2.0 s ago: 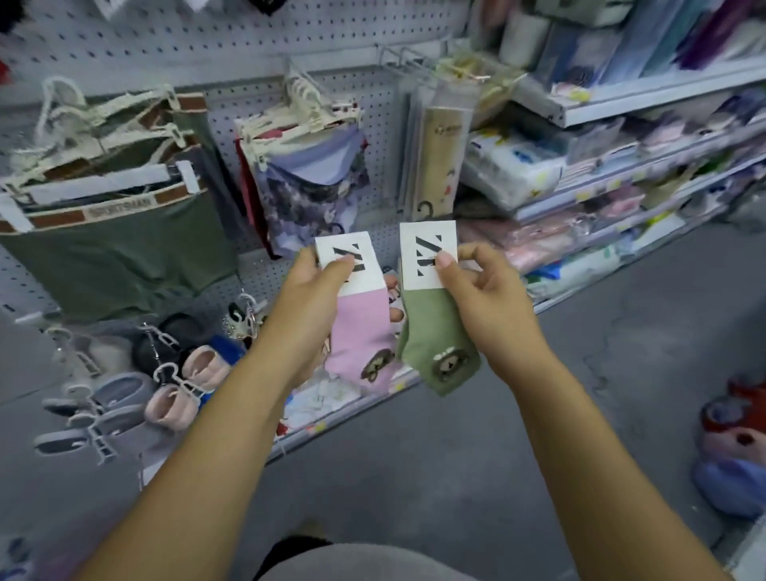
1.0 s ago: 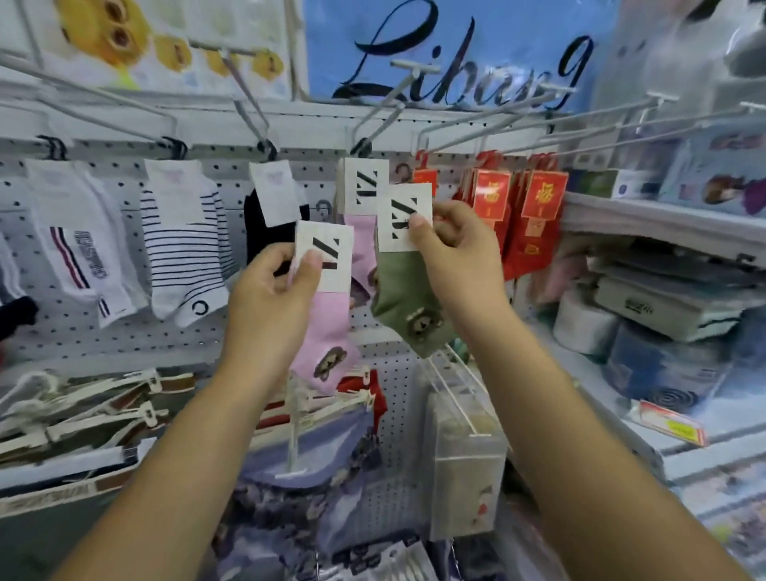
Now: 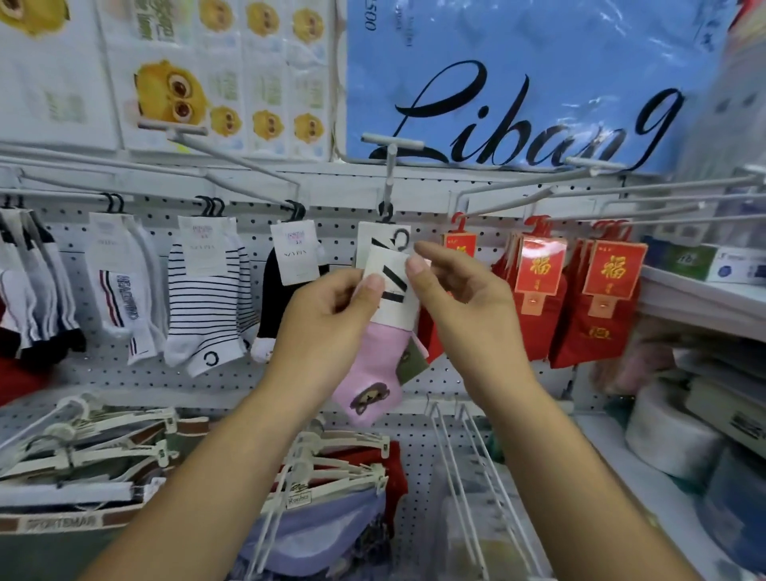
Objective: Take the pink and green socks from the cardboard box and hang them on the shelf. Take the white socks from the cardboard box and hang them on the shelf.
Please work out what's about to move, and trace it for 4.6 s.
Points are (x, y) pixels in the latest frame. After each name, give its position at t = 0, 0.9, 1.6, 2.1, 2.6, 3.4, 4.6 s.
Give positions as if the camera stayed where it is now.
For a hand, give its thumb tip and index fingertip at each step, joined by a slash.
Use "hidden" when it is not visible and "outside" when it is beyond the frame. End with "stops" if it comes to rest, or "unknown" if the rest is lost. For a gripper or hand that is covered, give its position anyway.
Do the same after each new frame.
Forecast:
pink bear socks with white label: (382, 335) (388, 311) (391, 301) stops
left hand: (376, 274)/(393, 285) (390, 200)/(396, 190) (287, 440)/(274, 383) outside unknown
right hand: (413, 264)/(416, 245) (378, 236)/(390, 200) (365, 437)/(368, 382) outside unknown

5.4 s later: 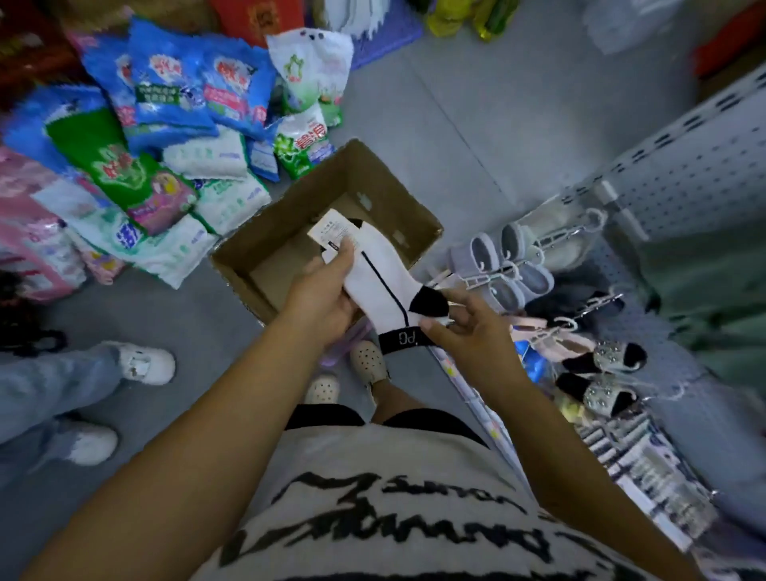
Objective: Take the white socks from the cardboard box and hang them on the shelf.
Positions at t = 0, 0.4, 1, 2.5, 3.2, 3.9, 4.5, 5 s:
white socks with black trim: (381, 283) (472, 326) outside hidden hidden outside outside outside
left hand: (348, 243)/(358, 245) (471, 287)/(490, 293) outside unknown
right hand: (424, 321)/(433, 298) (542, 343)/(542, 316) outside unknown

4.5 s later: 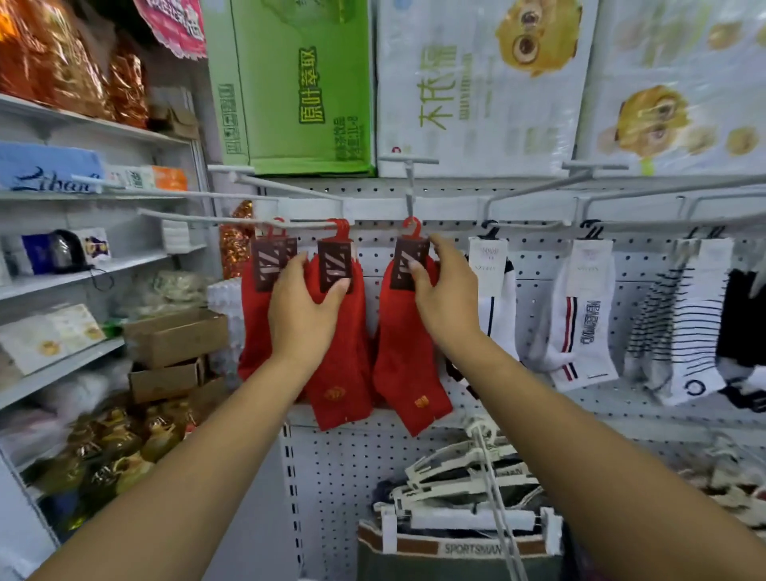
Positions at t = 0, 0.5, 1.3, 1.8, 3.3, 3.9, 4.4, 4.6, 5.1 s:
left hand: (343, 278)/(309, 255) (347, 267)/(334, 262) (264, 258)/(263, 277) (272, 269)/(264, 274) outside outside outside outside outside
right hand: (413, 261)/(427, 236) (403, 271)/(424, 244) (319, 301)/(326, 260) (325, 334)/(319, 271) outside outside outside outside outside

